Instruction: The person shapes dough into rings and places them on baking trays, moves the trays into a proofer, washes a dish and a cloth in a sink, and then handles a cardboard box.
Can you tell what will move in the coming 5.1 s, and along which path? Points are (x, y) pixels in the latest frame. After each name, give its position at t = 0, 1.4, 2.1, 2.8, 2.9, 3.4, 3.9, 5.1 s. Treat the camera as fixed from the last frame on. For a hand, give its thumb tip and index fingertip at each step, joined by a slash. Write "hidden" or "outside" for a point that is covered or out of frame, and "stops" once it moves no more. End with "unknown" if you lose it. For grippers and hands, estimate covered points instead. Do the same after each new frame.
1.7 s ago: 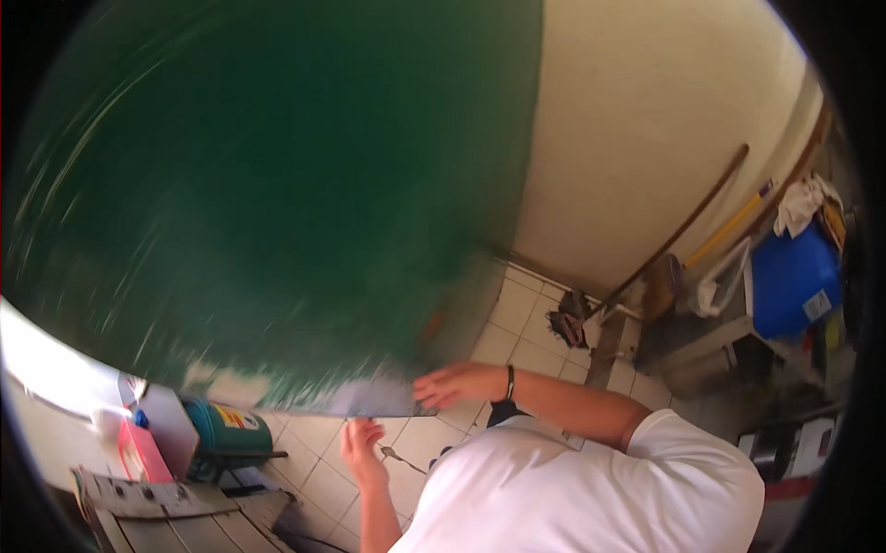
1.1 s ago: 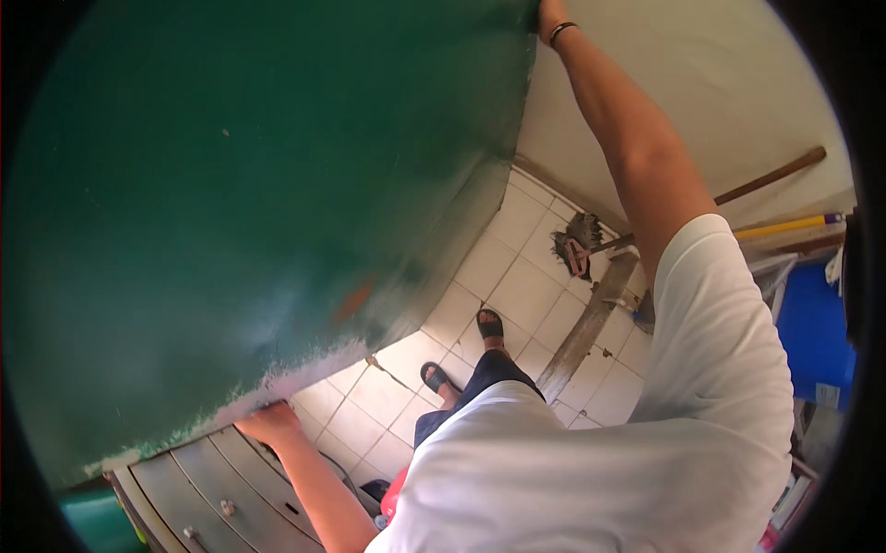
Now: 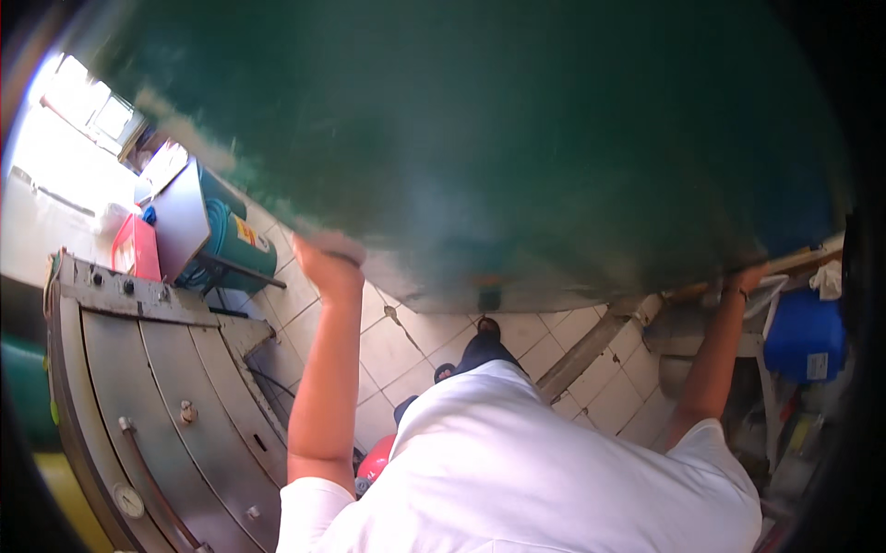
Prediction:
large green metal proofer door panel: (485, 152) (610, 226) (616, 149) (605, 96) (603, 92) (613, 80) (643, 42) (630, 48)
left hand: (296, 225)/(312, 213) (296, 137)/(314, 139) (402, 63)/(413, 74) outside/(461, 12) outside/(465, 8) outside/(476, 8) (460, 11)/(473, 22) (475, 8)/(480, 17)
right hand: (749, 240)/(747, 232) (749, 342)/(748, 338) (761, 303)/(761, 304) (745, 245)/(747, 240) (741, 243)/(743, 239) (745, 248)/(744, 244) (735, 261)/(735, 252) (744, 236)/(742, 230)

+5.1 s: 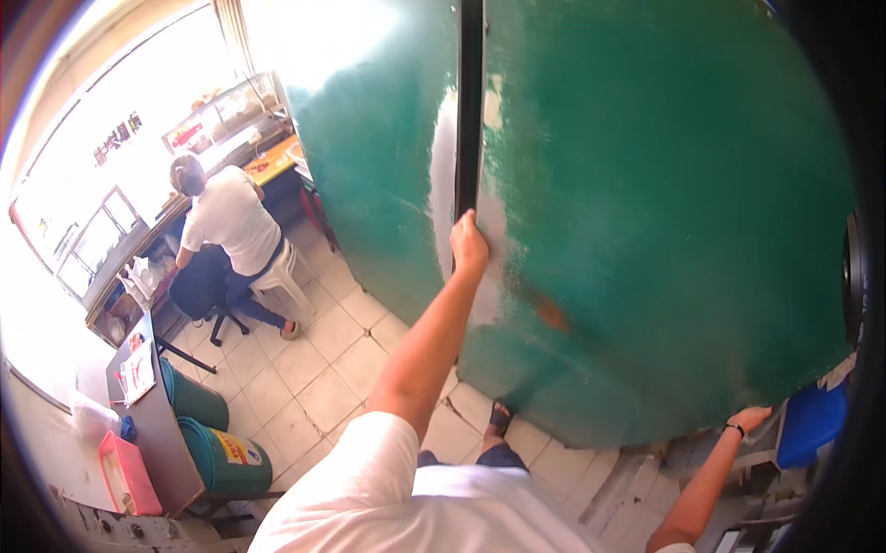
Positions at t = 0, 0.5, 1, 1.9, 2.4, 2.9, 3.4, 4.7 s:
large green metal proofer door panel: (658, 228) (631, 292) (613, 311) (619, 238) (619, 238) hidden hidden hidden
left hand: (468, 212)/(474, 217) (460, 184)/(468, 186) (452, 208)/(443, 210) (587, 396)/(582, 391) (630, 438)/(624, 439) (709, 552)/outside (765, 505)/(761, 506) (798, 446)/(799, 435)
right hand: (768, 398)/(765, 386) (774, 397)/(773, 385) (768, 394)/(759, 388) outside outside outside outside unknown

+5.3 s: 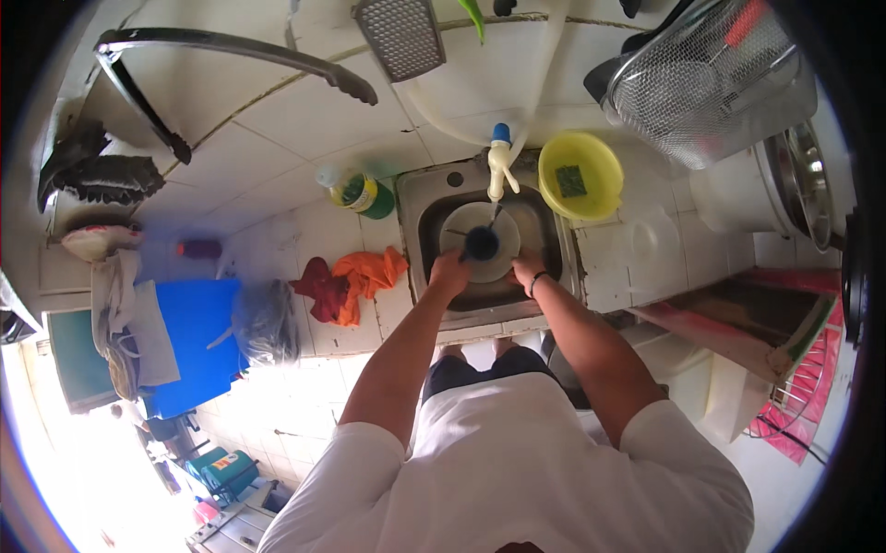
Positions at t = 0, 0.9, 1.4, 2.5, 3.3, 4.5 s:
white dish with blue mug and spoons: (480, 242) (456, 244) (436, 214) (367, 219) stops
green dish soap bottle: (360, 192) (360, 192) (352, 188) (295, 214) stops
orange cloth: (370, 276) (370, 276) (370, 276) (361, 279) (346, 285) (346, 285)
dark red cloth: (321, 289) (321, 289) (321, 289) (303, 291) stops
left hand: (467, 261)/(462, 255) (438, 263)/(433, 260) (365, 199)/(326, 187) (339, 305)/(340, 298) (474, 195)/(484, 196) (481, 201)/(495, 196)
right hand: (512, 259)/(512, 251) (496, 258)/(492, 251) (473, 232)/(468, 220) (400, 228)/(404, 225) (481, 184)/(469, 181) (480, 189)/(487, 191)

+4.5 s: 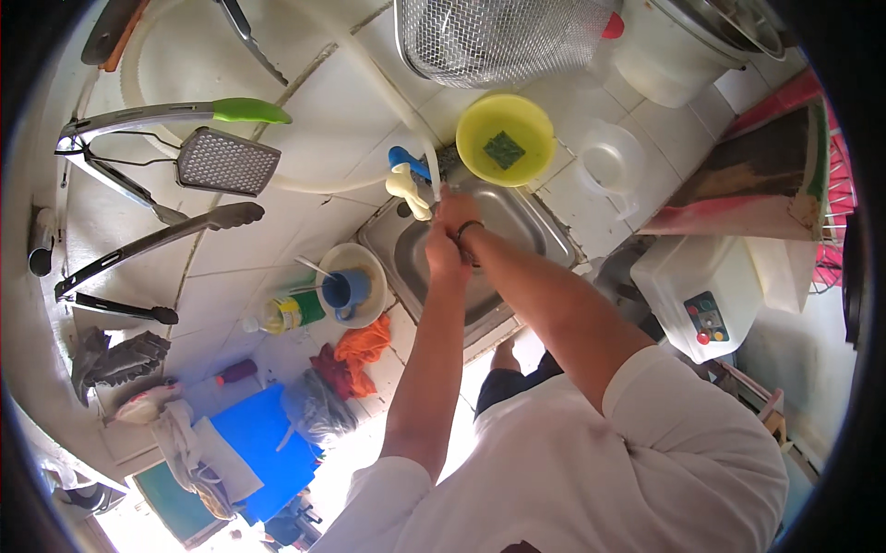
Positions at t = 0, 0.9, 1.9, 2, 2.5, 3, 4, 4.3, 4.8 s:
orange cloth: (363, 350) (363, 350) (363, 350) (363, 350) (363, 350) (363, 350) (366, 338) (388, 342) (412, 340)
dark red cloth: (332, 371) (332, 371) (332, 371) (332, 371) (332, 371) (332, 371) (330, 374) (354, 364) (356, 353)
left hand: (435, 216)/(447, 203) (473, 211)/(474, 198) (430, 209)/(443, 205) (433, 208)/(449, 204) (448, 211)/(464, 203) (469, 178)/(469, 183) (371, 339)/(359, 330) (410, 351)/(403, 345) (332, 353)/(326, 352)
right hand: (436, 201)/(444, 200) (450, 197)/(453, 202) (437, 233)/(438, 225) (438, 226)/(439, 219) (453, 197)/(442, 189) (449, 238)/(445, 239) (464, 228)/(463, 227) (426, 344)/(398, 330) (432, 326)/(427, 318)

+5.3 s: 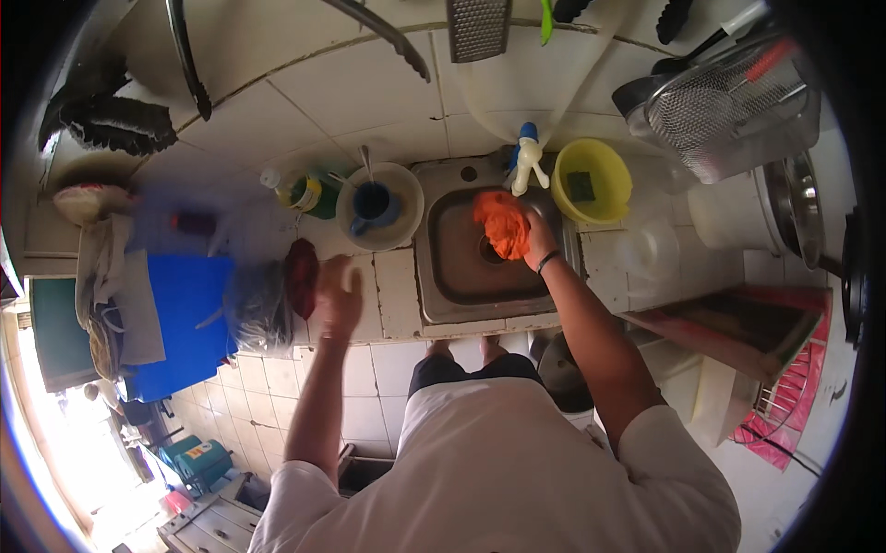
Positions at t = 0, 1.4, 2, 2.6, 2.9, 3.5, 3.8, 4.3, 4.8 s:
orange cloth: (503, 224) (496, 240) (499, 233) (498, 235) (501, 232) (503, 230) (499, 235) (500, 257) (491, 254)
left hand: (354, 271)/(349, 260) (481, 203)/(495, 206) (500, 217)/(495, 222) (484, 210)/(487, 208) (515, 224)/(506, 225) (493, 207)/(495, 205) (497, 217)/(496, 217) (513, 252)/(510, 247) (509, 249)/(496, 247)
right hand: (522, 205)/(510, 200) (509, 219)/(495, 214) (504, 208)/(485, 212) (531, 211)/(514, 212) (520, 208)/(497, 218) (519, 204)/(504, 207) (509, 204)/(498, 207) (483, 230)/(476, 215) (491, 211)/(490, 219)

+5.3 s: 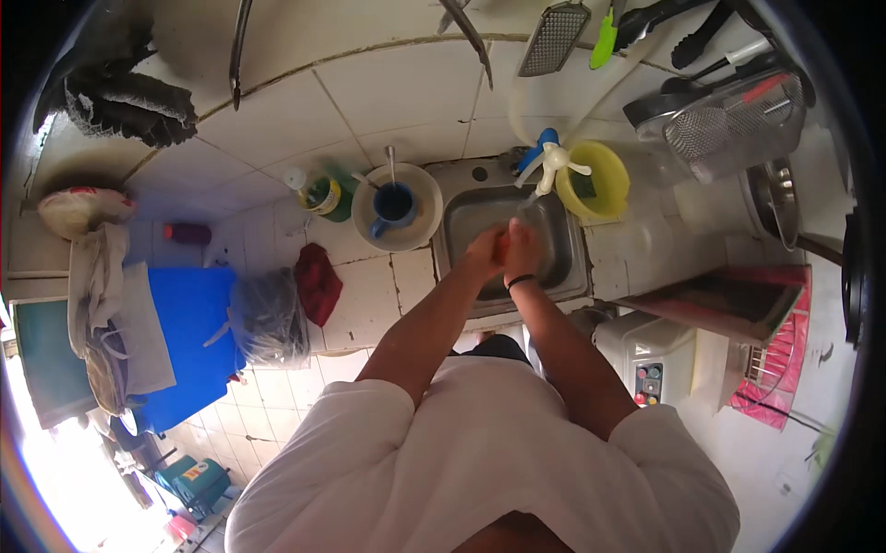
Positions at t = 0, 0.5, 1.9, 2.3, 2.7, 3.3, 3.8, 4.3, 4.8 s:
orange cloth: (501, 249) hidden (373, 447) (372, 534) outside outside outside outside hidden
cream plastic faucet handle: (574, 166) (574, 166) (565, 163) hidden hidden hidden hidden hidden (567, 450)
long knife with black handle: hidden hidden hidden hidden outside outside outside (568, 537) (520, 515)
left hand: (503, 225)/(509, 225) (550, 258)/(557, 253) (383, 442)/(374, 443) (372, 533)/(365, 535) outside outside (588, 529)/(598, 529) (547, 503)/(559, 503) (452, 490)/(469, 481)
right hand: (524, 220)/(512, 222) (515, 214)/(494, 218) (560, 124)/(566, 106) (376, 213)/(375, 182) (312, 454)/(307, 450) (325, 437)/(326, 430) (369, 546)/(369, 535) (430, 552)/(440, 547) (467, 512)/(461, 505)

